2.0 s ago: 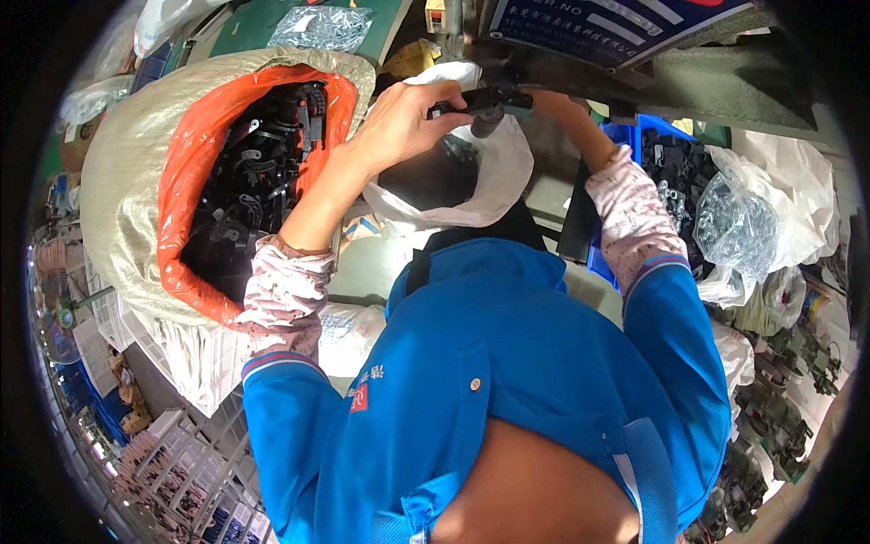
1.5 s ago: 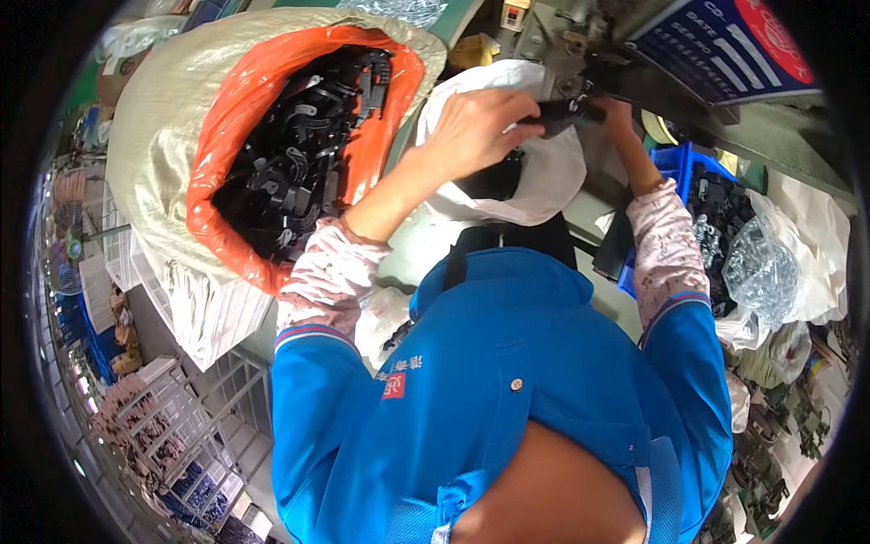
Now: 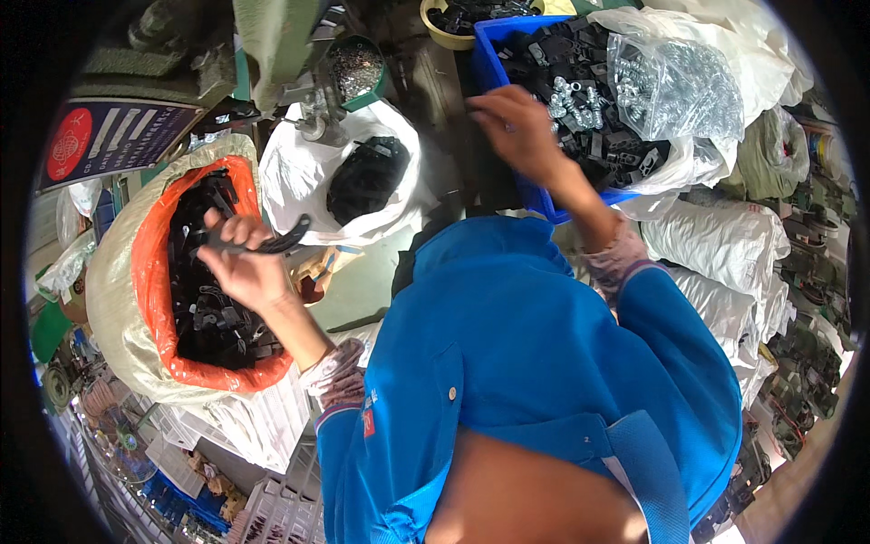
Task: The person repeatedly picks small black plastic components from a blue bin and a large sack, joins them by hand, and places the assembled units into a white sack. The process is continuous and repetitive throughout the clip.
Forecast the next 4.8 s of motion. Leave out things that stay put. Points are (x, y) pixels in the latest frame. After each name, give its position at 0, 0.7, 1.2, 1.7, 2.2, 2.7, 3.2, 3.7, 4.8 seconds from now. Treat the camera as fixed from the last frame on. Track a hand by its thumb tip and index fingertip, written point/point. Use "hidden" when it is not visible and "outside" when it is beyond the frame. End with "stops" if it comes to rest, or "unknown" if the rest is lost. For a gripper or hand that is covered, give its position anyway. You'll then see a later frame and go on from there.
curved black plastic lever: (261, 246) (533, 170) (473, 151) (508, 111) (534, 109) (492, 120) (410, 159) (362, 200) (417, 209)
small black plastic slider: hidden (553, 155) hidden hidden hidden hidden (441, 144) (401, 150) (405, 137)
small metal coil spring: hidden hidden hidden (556, 118) (569, 104) (536, 111) (432, 132) (385, 160) (409, 162)
left hand: (196, 256)/(209, 215) (550, 174)/(550, 143) (504, 157)/(500, 134) (543, 122)/(529, 109) (563, 129)/(550, 120) (527, 135)/(516, 113) (444, 146)/(417, 125) (385, 177)/(374, 177) (427, 187)/(413, 158)
right hand: (480, 117)/(474, 103) (552, 168)/(556, 151) (542, 116)/(542, 114) (574, 113)/(562, 108) (585, 112)/(581, 95) (548, 115)/(536, 105) (453, 130)/(426, 121) (420, 141)/(402, 135) (408, 120)/(400, 119)

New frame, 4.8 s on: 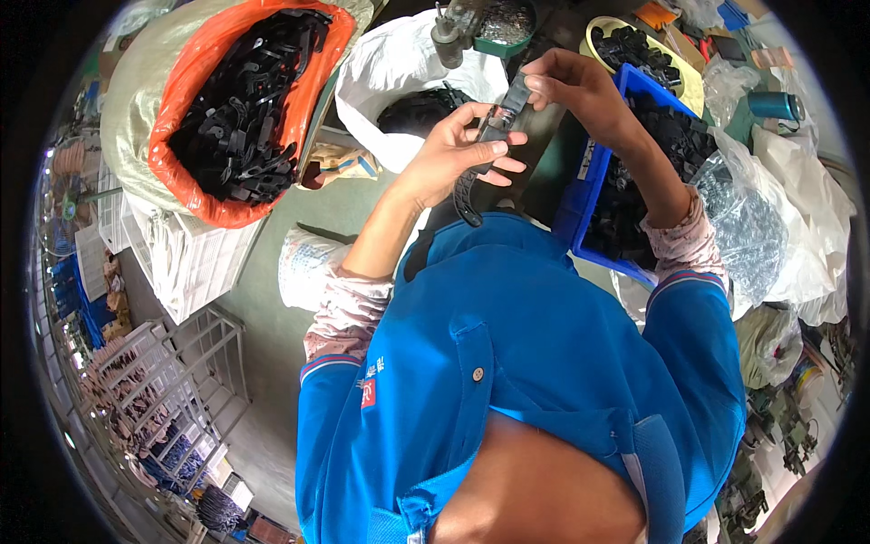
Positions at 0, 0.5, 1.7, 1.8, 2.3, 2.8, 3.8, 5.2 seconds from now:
curved black plastic lever: (480, 156) (492, 153) (496, 103) (488, 96) (455, 81) (423, 58) (418, 28) hidden
small black plastic slider: (517, 95) (520, 107) (513, 92) (502, 84) hidden hidden hidden hidden
black plastic mounting piece: hidden hidden (607, 46) (610, 44) (512, 60) (481, 41) (478, 27) hidden
left hand: (504, 144)/(507, 117) (516, 140)/(516, 120) (507, 118)/(481, 120) (500, 112)/(476, 116) (466, 95)/(443, 95) (428, 72)/(411, 64) (419, 40)/(414, 29) (257, 138)/(244, 125)
right hand: (532, 84)/(522, 79) (534, 99)/(527, 95) (612, 53)/(610, 42) (610, 53)/(604, 41) (524, 67)/(513, 54) (474, 52)/(468, 30) (500, 34)/(493, 29) (545, 35)/(547, 28)

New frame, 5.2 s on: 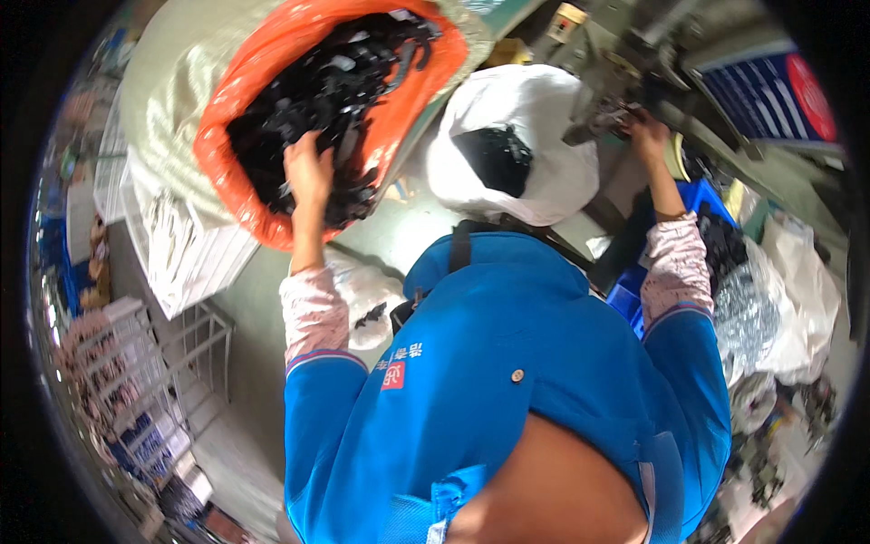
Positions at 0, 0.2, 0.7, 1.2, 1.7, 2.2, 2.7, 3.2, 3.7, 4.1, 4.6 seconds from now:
curved black plastic lever: hidden (282, 149) (468, 151) (599, 200) (665, 234) (656, 237) (665, 240) (666, 272) (669, 256) (663, 236) (642, 212)
small black plastic slider: hidden hidden hidden hidden (683, 250) hidden hidden hidden (674, 274) (670, 254) (663, 225)
small metal coil spring: hidden hidden hidden hidden hidden hidden (691, 259) (696, 272) (687, 274) (690, 244) (673, 226)
left hand: (327, 151)/(314, 132) (292, 153)/(274, 146) (454, 129)/(445, 114) (615, 214)/(615, 202) (673, 253)/(681, 233) (664, 256)/(670, 243) (674, 255)/(679, 249) (689, 262)/(683, 267) (686, 261)/(683, 259) (679, 254)/(682, 240) (661, 235)/(664, 208)
right hand: (625, 115)/(626, 108) (619, 111)/(617, 107) (595, 98)/(587, 105) (676, 210)/(685, 200) (695, 263)/(689, 244) (675, 263)/(676, 256) (702, 265)/(694, 255) (701, 277)/(702, 270) (694, 274)/(690, 264) (692, 253)/(695, 243) (678, 233)/(679, 222)

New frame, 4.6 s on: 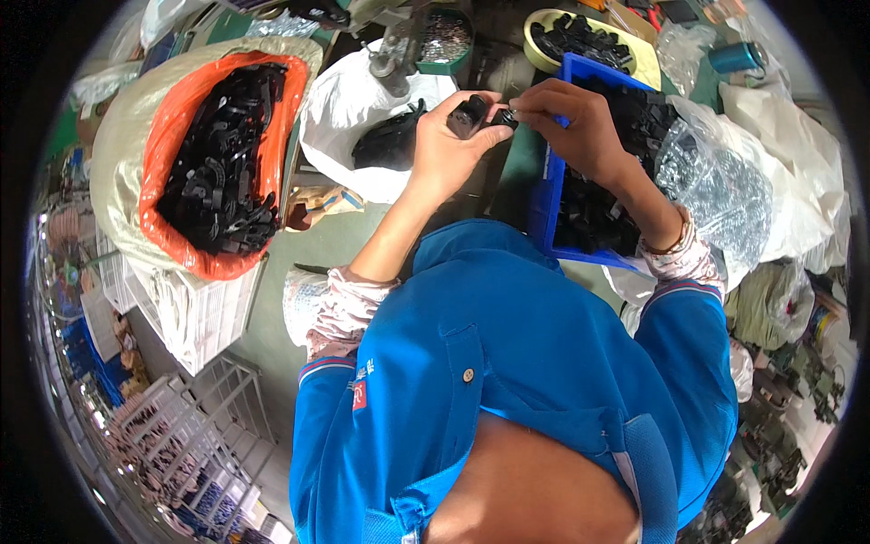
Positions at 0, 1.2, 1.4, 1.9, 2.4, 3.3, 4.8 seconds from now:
curved black plastic lever: (466, 118) (417, 164) (428, 169) (447, 170) (453, 167) (461, 109) (383, 111)
small black plastic slider: (504, 120) (470, 85) (468, 75) (475, 91) (474, 103) (482, 90) hidden
small metal coil spring: (510, 114) (455, 96) (455, 86) (464, 103) (467, 123) hidden hidden
left hand: (507, 131)/(497, 102) (416, 121)/(420, 118) (431, 134)/(441, 126) (460, 157)/(458, 131) (465, 161)/(464, 129) (481, 115)/(461, 96) (391, 126)/(371, 127)
right hand: (523, 119)/(515, 106) (486, 77)/(469, 74) (488, 64)/(468, 63) (491, 79)/(476, 79) (485, 93)/(476, 91) (493, 88)/(490, 89) (427, 84)/(421, 71)

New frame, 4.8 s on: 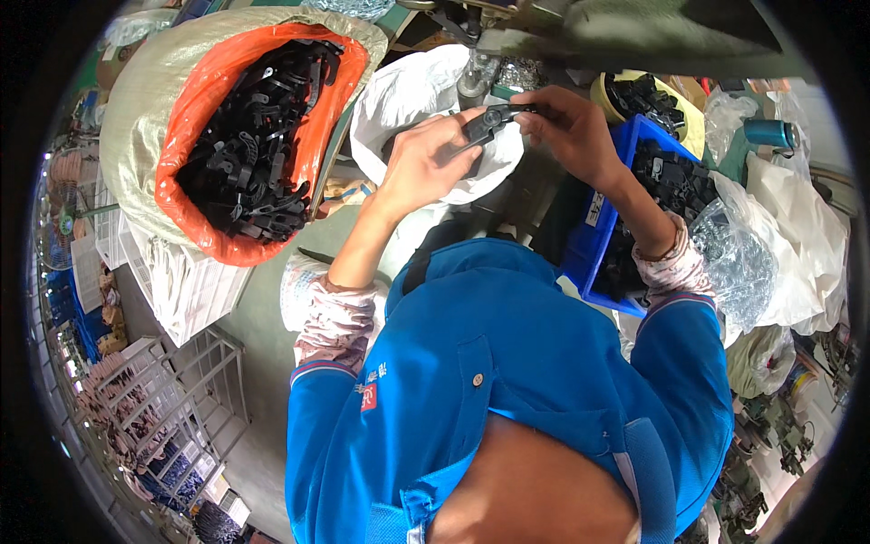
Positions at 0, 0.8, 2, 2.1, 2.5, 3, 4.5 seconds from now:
curved black plastic lever: (468, 135) (442, 97) (449, 74) (449, 74) (455, 82) hidden hidden
black plastic mounting piece: (521, 109) (496, 92) (498, 77) (498, 76) (501, 78) hidden hidden
left hand: (472, 153)/(452, 149) (437, 112)/(424, 103) (439, 88)/(442, 75) (439, 89)/(441, 75) (436, 104)/(435, 87) (338, 82)/(319, 71) (580, 186)/(580, 180)
right hand: (520, 122)/(514, 104) (488, 102)/(483, 83) (529, 86)/(526, 71) (527, 85)/(525, 70) (536, 75)/(539, 57) (537, 80)/(538, 74) (634, 183)/(640, 175)

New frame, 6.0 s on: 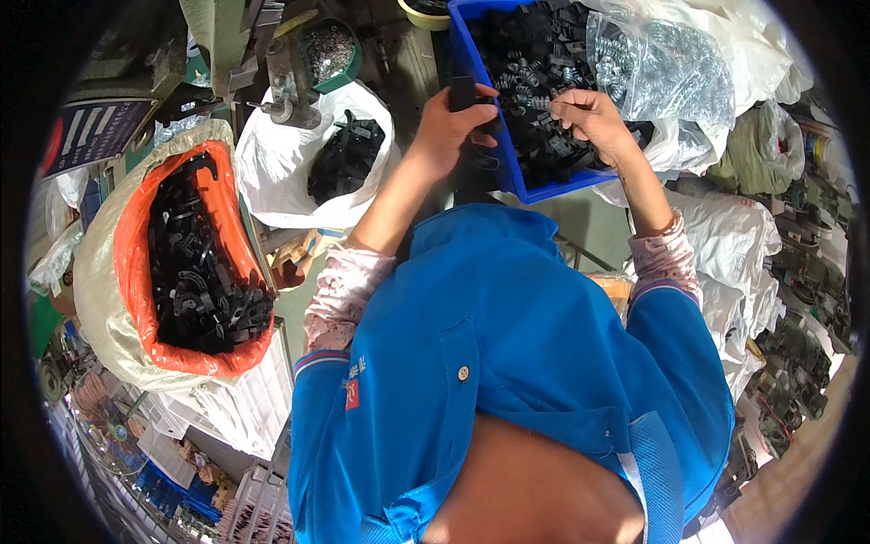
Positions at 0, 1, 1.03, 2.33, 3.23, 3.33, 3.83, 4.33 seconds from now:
curved black plastic lever: (464, 109) (481, 99) (478, 99) (317, 189) (349, 179) (351, 177) (374, 181) (370, 153)
small black plastic slider: hidden (518, 98) (516, 97) (340, 143) (359, 92) (352, 90) (367, 115) (368, 122)
small metal coil spring: (555, 107) (553, 109) (549, 110) (335, 159) (353, 107) hidden hidden hidden
left hand: (491, 107)/(491, 93) (510, 82)/(509, 80) (507, 81)/(505, 80) (333, 169)/(326, 161) (343, 161)/(342, 142) (351, 161)/(350, 138) (381, 163)/(372, 134) (386, 141)/(361, 130)
right hand: (554, 107)/(552, 112) (563, 113)/(558, 116) (559, 112)/(554, 116) (355, 142)/(335, 120) (371, 75)/(353, 74) (365, 70)/(349, 70) (371, 97)/(358, 96) (386, 113)/(373, 115)

